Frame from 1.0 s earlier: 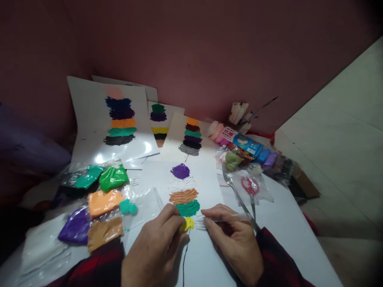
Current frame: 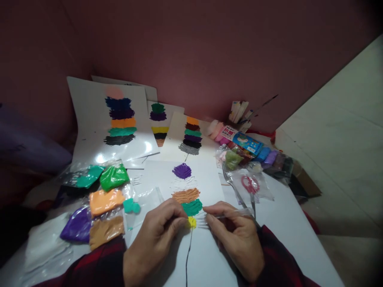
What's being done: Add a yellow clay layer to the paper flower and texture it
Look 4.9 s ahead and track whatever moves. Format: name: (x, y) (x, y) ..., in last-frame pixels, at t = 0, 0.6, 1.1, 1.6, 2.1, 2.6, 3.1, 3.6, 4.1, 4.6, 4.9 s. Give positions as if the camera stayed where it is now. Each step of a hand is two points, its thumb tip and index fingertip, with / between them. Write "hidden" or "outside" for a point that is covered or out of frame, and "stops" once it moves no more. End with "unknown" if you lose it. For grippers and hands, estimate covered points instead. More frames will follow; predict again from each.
clear plastic fork: (221, 218) (222, 218) (222, 217) (222, 217) (222, 217) (222, 217) (222, 217) (218, 221) (215, 217) (250, 199) (245, 185)
small lump of yellow clay: hidden hidden hidden hidden hidden hidden (172, 206) (171, 216) hidden hidden hidden
left hand: (184, 215)/(186, 229) (185, 227)/(193, 229) (182, 226)/(198, 222) (177, 230)/(186, 237) (184, 212)/(186, 225) (183, 234)/(190, 242) (178, 213)/(178, 203) (179, 216)/(178, 223) (180, 216)/(177, 220) (180, 222)/(181, 223) (174, 224)/(184, 219)
right hand: (208, 215)/(202, 215) (207, 214)/(201, 214) (208, 214)/(202, 214) (208, 214)/(202, 214) (209, 215)/(202, 214) (208, 215)/(202, 215) (208, 215)/(202, 214) (202, 221)/(197, 219) (204, 215)/(202, 214) (259, 201)/(237, 194) (247, 189)/(243, 190)

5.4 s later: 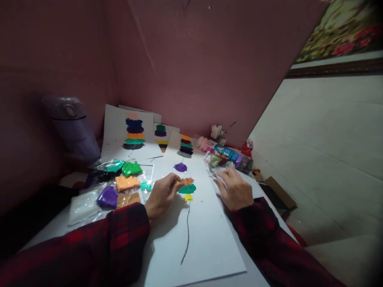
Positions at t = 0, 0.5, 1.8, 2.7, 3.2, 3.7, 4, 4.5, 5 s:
left hand: (181, 182)/(180, 187) (177, 178)/(177, 190) (177, 180)/(172, 195) stops
right hand: (215, 181)/(214, 180) (190, 200)/(184, 202) (198, 199)/(188, 201) (198, 197)/(188, 200) (199, 196)/(191, 202) (199, 196)/(191, 201) (199, 198)/(191, 203) (200, 197)/(192, 202) (202, 196)/(192, 201)

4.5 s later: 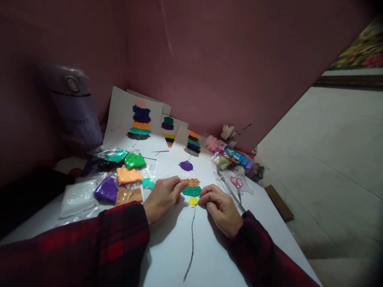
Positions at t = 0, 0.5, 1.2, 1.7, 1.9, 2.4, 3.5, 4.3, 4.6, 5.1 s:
right hand: (209, 202)/(200, 207) (211, 201)/(200, 206) (207, 205)/(195, 211) (207, 205)/(197, 212) (205, 205)/(195, 211) (204, 208)/(193, 214) (202, 208)/(192, 211) (205, 205)/(195, 210) (202, 205)/(194, 209) (202, 208)/(191, 211)

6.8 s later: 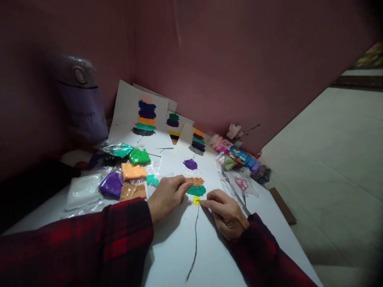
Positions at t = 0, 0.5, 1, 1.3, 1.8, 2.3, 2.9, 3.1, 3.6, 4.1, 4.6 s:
right hand: (209, 203)/(199, 207) (208, 203)/(197, 206) (207, 202)/(196, 200) (204, 203)/(198, 204) (198, 200)/(199, 204) (202, 197)/(202, 203) (198, 201)/(199, 206) (202, 197)/(203, 203) (200, 196)/(200, 203) (198, 202)/(198, 207) (202, 197)/(203, 204)

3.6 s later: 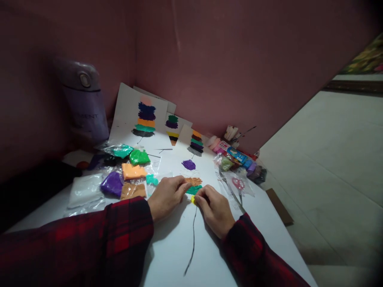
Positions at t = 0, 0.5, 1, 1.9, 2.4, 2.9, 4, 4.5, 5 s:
left hand: (189, 184)/(185, 196) (189, 184)/(185, 196) (189, 184)/(186, 195) (199, 194)/(200, 199) (196, 201)/(197, 201) (198, 195)/(197, 196) (190, 177)/(184, 188) (193, 185)/(189, 189) (196, 187)/(188, 197)
right hand: (198, 195)/(198, 202) (196, 201)/(197, 205) (200, 196)/(201, 203) (203, 200)/(199, 202) (207, 209)/(199, 197) (206, 206)/(200, 201) (224, 187)/(219, 184) (207, 185)/(211, 192) (202, 198)/(199, 201)

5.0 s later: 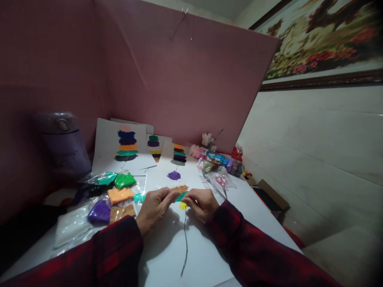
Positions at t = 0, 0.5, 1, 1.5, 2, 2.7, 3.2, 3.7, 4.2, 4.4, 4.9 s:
long multicolor clay pack: (215, 159) (215, 159) (215, 159) (215, 159) (215, 159) (215, 159) (216, 159) (213, 157) (214, 147) (211, 150) (211, 167)
left hand: (177, 191)/(173, 203) (176, 191)/(174, 200) (178, 195)/(178, 196) (178, 196)/(174, 199) (176, 190)/(173, 197) (174, 185)/(170, 204) (175, 185)/(170, 203) (174, 185)/(169, 202) (173, 185)/(170, 196) (165, 182)/(166, 184) (156, 170)/(159, 172)
right hand: (184, 199)/(184, 204) (186, 197)/(185, 205) (184, 198)/(184, 206) (184, 199)/(184, 206) (205, 176)/(200, 179) (217, 167)/(217, 164) (234, 161)/(233, 157) (229, 163)/(229, 156) (237, 157)/(233, 146) (240, 159)/(233, 147) (241, 168)/(231, 154)

